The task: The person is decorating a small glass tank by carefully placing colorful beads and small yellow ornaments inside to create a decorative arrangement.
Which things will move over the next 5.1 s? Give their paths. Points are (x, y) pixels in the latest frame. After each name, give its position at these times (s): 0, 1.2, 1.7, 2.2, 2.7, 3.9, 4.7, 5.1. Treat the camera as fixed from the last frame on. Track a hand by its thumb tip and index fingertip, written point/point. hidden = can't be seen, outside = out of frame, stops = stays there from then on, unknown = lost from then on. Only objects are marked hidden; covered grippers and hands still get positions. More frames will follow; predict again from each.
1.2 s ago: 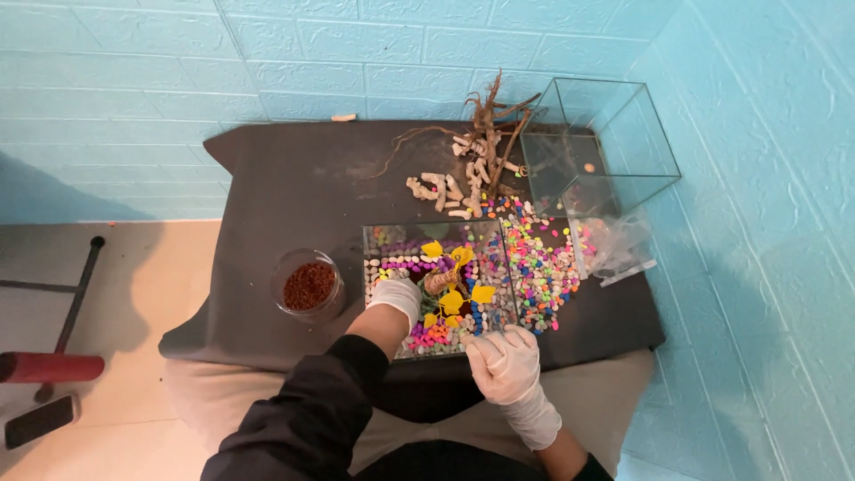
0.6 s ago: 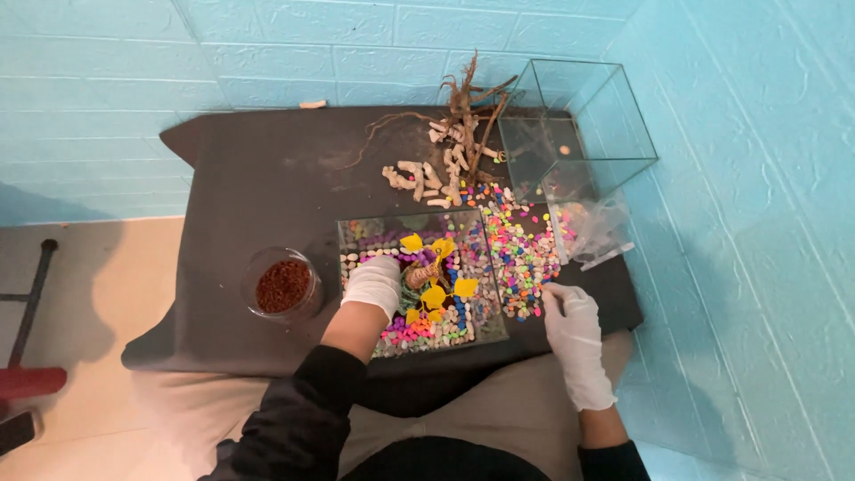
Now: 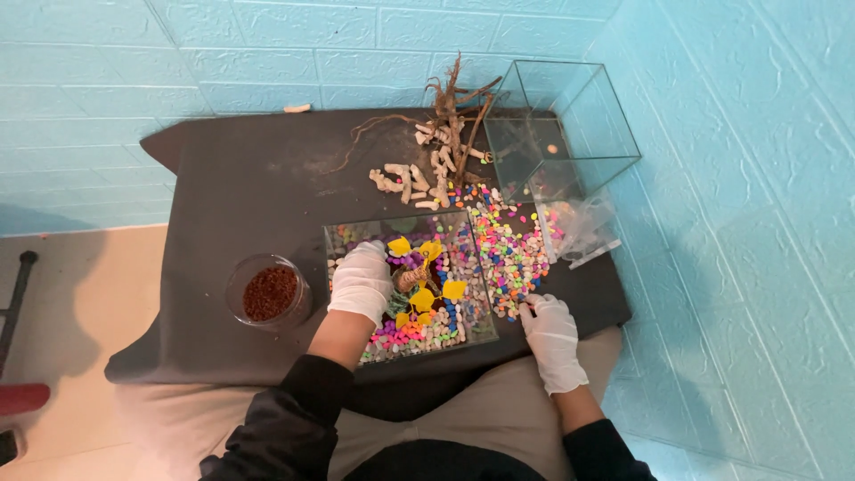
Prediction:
small gray pebble: (525, 305) (414, 381) (401, 382) hidden hidden hidden hidden hidden
left hand: (380, 266)/(378, 259) (413, 383)/(419, 375) (398, 382)/(400, 376) (367, 326)/(370, 310) (367, 302)/(374, 288) (374, 284)/(373, 284) (376, 285)/(382, 274) (379, 284)/(384, 274)
right hand: (521, 305)/(528, 299) (418, 381)/(417, 375) (410, 387)/(422, 384) (465, 325)/(465, 330) (464, 322)/(462, 329) (485, 294)/(496, 253) (517, 249)/(511, 243) (507, 260)/(506, 253)

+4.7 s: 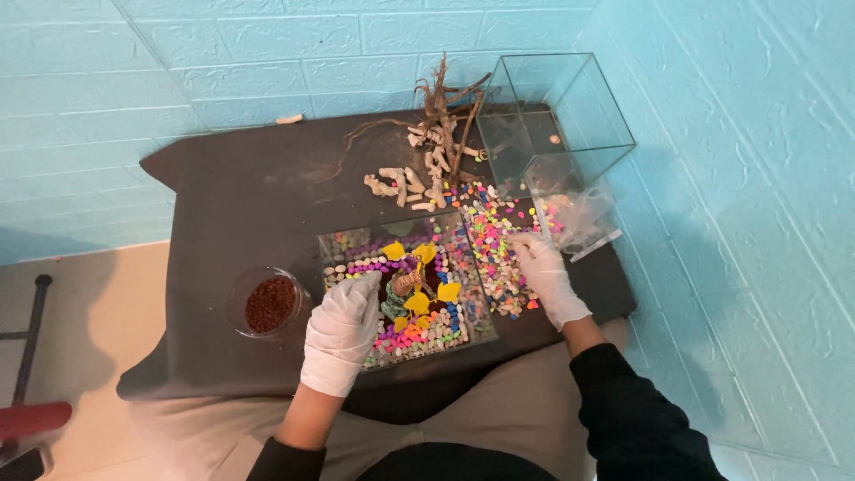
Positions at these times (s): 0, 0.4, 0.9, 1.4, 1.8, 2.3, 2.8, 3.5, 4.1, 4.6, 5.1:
small pale pebble: hidden hidden hidden hidden (513, 273) (488, 281) hidden hidden hidden hidden hidden
left hand: (372, 293)/(377, 282) (375, 292)/(378, 282) (375, 296)/(377, 284) (372, 294)/(376, 282) (373, 293)/(377, 283) (379, 293)/(378, 283) (379, 295)/(377, 289) (372, 289)/(373, 280) (325, 338)/(311, 308) (323, 330)/(311, 300) (323, 330)/(312, 300)
right hand: (515, 247)/(509, 241) (505, 259)/(503, 252) (497, 276)/(499, 274) (538, 282)/(541, 265) (510, 281)/(512, 271) (487, 287)/(489, 288) (444, 324)/(450, 317) (444, 330)/(456, 329) (460, 326)/(455, 331) (519, 285)/(514, 280) (511, 280)/(513, 280)

